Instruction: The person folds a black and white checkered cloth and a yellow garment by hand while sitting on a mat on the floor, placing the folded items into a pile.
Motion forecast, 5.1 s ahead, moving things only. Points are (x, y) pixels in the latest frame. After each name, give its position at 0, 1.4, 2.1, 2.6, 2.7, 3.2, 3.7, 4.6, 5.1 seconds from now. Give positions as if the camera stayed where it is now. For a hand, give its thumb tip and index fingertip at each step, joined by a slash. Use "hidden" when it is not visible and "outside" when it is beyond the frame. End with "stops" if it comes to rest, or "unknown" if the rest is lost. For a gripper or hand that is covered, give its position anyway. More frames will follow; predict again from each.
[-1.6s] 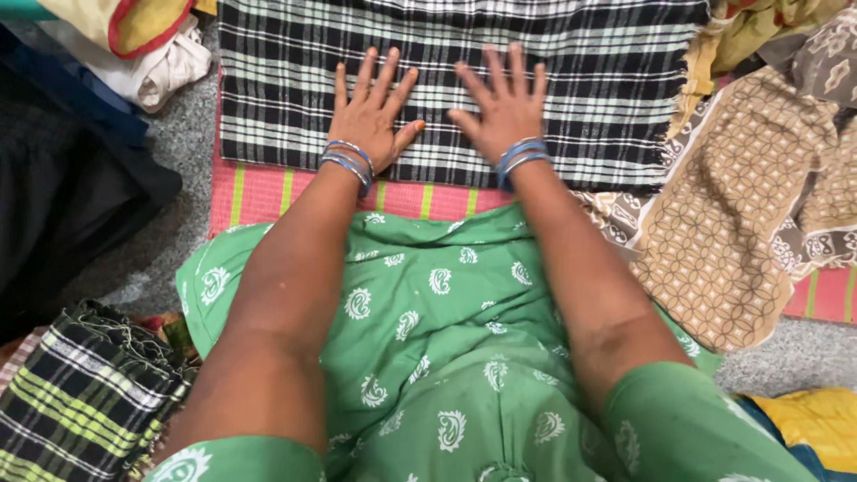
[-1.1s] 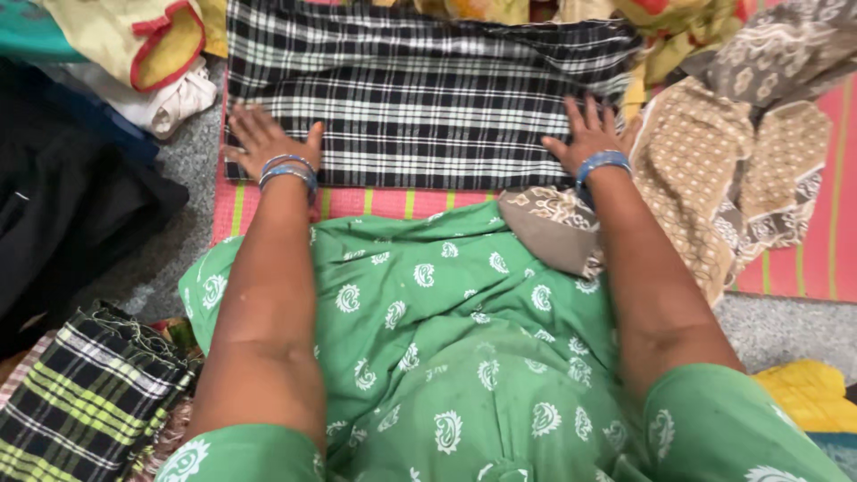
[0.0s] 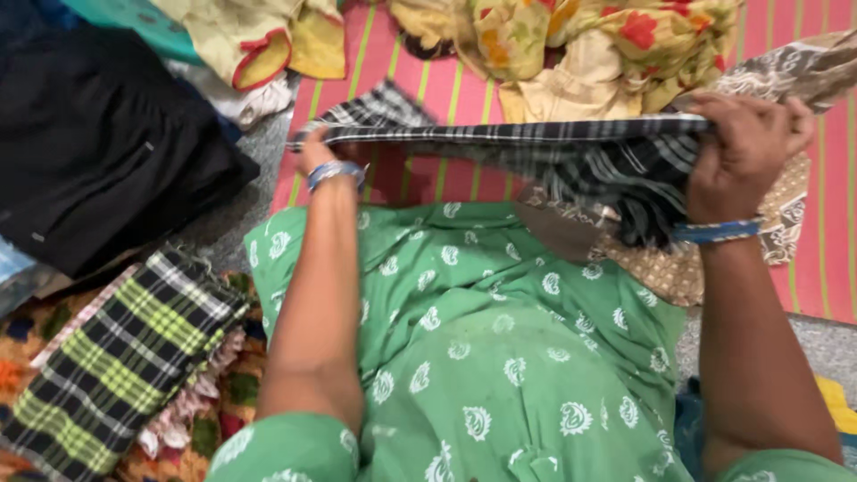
black and white checkered cloth: (516, 141) (448, 133) (452, 131) (446, 126) (447, 127) (465, 133) (459, 135) (470, 132) (477, 138)
left hand: (320, 123)/(321, 129) (423, 193)/(418, 147) (405, 192)/(414, 149) (408, 189)/(411, 145) (406, 189)/(412, 144) (458, 158)/(454, 123) (389, 95)/(385, 65) (453, 129)/(448, 96) (349, 120)/(309, 98)
right hand: (716, 127)/(691, 120) (434, 188)/(431, 155) (500, 105)/(529, 71) (488, 119)/(496, 86) (497, 114)/(509, 83) (460, 157)/(460, 125) (458, 154)/(460, 125) (465, 152)/(468, 127) (470, 153)/(469, 131)

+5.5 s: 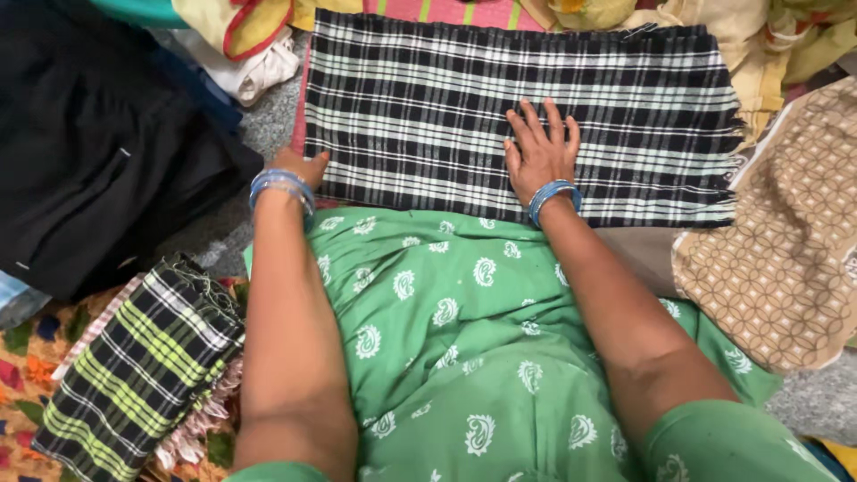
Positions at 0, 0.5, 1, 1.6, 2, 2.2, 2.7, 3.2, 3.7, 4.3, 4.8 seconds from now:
black and white checkered cloth: (520, 123) (502, 121) (506, 131) (590, 140) (580, 140) (566, 137) (506, 132) (486, 135) (488, 130) (493, 125) (486, 129)
left hand: (328, 151)/(288, 152) (337, 161)/(308, 158) (336, 149)/(330, 138) (635, 219)/(646, 171) (479, 164)/(469, 159) (470, 163)/(452, 159) (435, 130)/(405, 116) (495, 196)/(485, 181) (491, 190)/(497, 165) (490, 187)/(508, 161) (495, 224)/(507, 221)
right hand: (507, 144)/(510, 114) (493, 152)/(507, 105) (522, 237)/(535, 186) (739, 178)/(661, 153) (649, 153)/(662, 136) (617, 175)/(679, 128) (568, 189)/(603, 122) (543, 107)/(540, 72) (601, 69)/(602, 60) (613, 63)/(626, 49) (512, 175)/(523, 125)

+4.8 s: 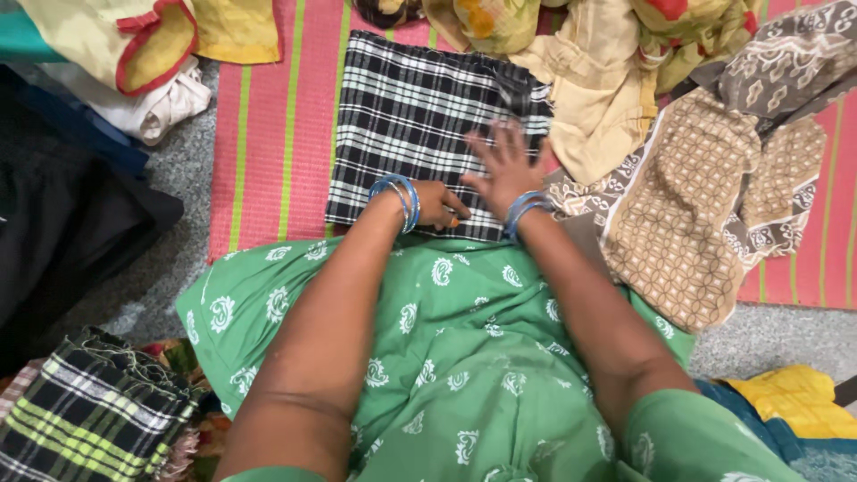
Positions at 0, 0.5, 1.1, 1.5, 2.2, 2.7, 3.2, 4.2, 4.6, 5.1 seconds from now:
black and white checkered cloth: (439, 134) (443, 134) (442, 136) (438, 124) (439, 128) (444, 137) (451, 129) (456, 129) (446, 123) (460, 121)
left hand: (455, 225)/(464, 221) (409, 200)/(407, 191) (446, 213)/(443, 207) (453, 219)/(449, 210) (451, 228)/(445, 217) (443, 212)/(425, 215) (386, 137)/(366, 132) (385, 167)/(377, 159) (360, 166)/(326, 138) (366, 178)/(345, 170)
right hand: (467, 177)/(474, 129) (423, 168)/(418, 125) (405, 165)/(393, 130) (368, 187)/(346, 150) (456, 129)/(464, 85) (467, 231)/(477, 167) (523, 125)/(529, 96) (484, 195)/(504, 141) (508, 199)/(495, 191) (534, 196)/(533, 182)

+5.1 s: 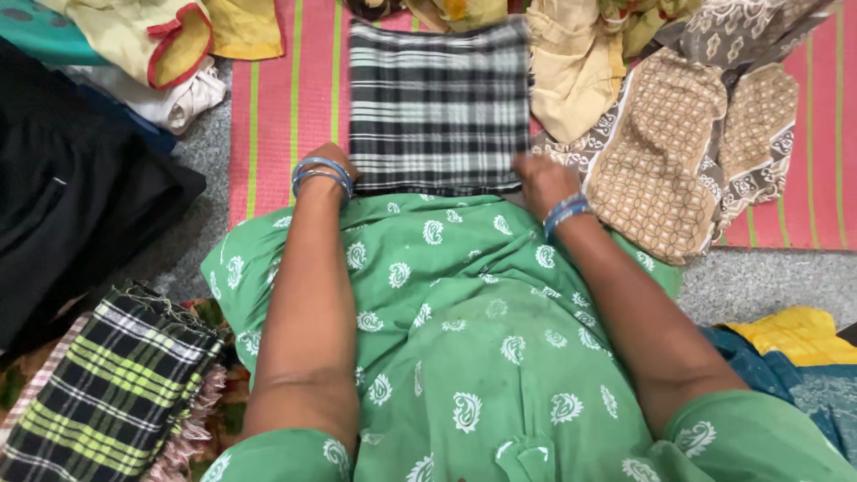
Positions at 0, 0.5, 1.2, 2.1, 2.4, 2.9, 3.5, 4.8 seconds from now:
black and white checkered cloth: (439, 110) (456, 110) (458, 97) (459, 71) (448, 154) (431, 118) (407, 111) (419, 116)
left hand: (358, 173)/(339, 167) (371, 183)/(356, 173) (380, 128)/(377, 129) (369, 140)/(374, 138) (380, 222)/(394, 209) (332, 132)/(335, 125) (333, 107)/(323, 111) (395, 179)/(357, 103)
right hand: (515, 174)/(513, 161) (512, 197)/(507, 175) (538, 150)/(530, 134) (577, 137)/(570, 113) (544, 192)/(537, 180) (511, 87)/(519, 74) (454, 74)/(452, 47) (472, 76)/(476, 45)

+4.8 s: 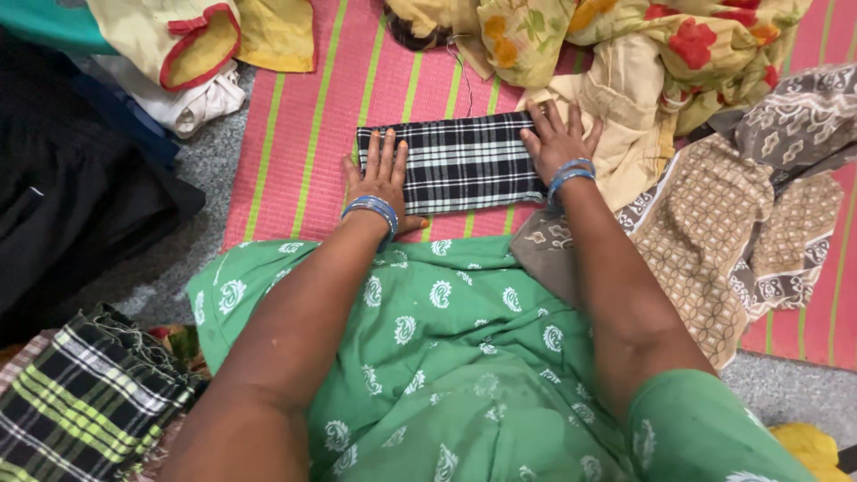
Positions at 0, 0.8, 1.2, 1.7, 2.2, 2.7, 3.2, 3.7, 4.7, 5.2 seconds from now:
black and white checkered cloth: (462, 163) (454, 155) (469, 171) (481, 173) (467, 171) (443, 184) (37, 353) (12, 400) outside outside
left hand: (427, 226)/(402, 141) (425, 224)/(397, 137) (436, 232)/(395, 153) (436, 227)/(386, 188) (408, 189)/(394, 172) (403, 220)/(410, 191) outside outside outside (108, 349)/outside
right hand: (523, 132)/(532, 100) (442, 181)/(440, 142) (507, 170)/(537, 133) (494, 210)/(538, 161) (494, 235)/(520, 192) (528, 230)/(518, 219) (529, 240)/(526, 239) (511, 247)/(504, 238) (506, 258)/(497, 251) (507, 260)/(495, 246)

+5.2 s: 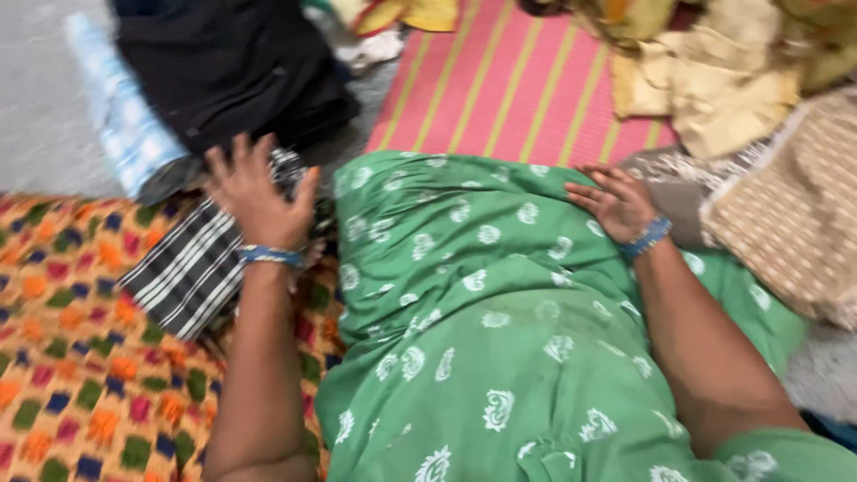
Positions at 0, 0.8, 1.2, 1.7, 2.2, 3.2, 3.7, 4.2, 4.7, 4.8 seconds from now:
folded white cloth: (368, 47) (368, 47) (392, 42) (430, 63) (436, 88) (200, 54) (200, 78) stops
pale yellow garment with red trim: (395, 13) (395, 13) (395, 13) (395, 13) (395, 13) (395, 13) (395, 13) (395, 13) outside outside
left hand: (316, 175)/(268, 141) (416, 80)/(395, 65) (401, 78)/(383, 66) (484, 106)/(468, 78) (408, 95)/(380, 103) (170, 56)/(157, 72) (300, 73)/(252, 51) (385, 70)/(356, 41) (448, 42)/(450, 27) (496, 63)/(501, 52)
right hand: (601, 176)/(591, 168) (613, 156)/(603, 142) (614, 154)/(597, 138) (604, 163)/(592, 147) (603, 170)/(590, 155) (597, 180)/(588, 168) (592, 182)/(587, 171) (600, 176)/(594, 171) stops

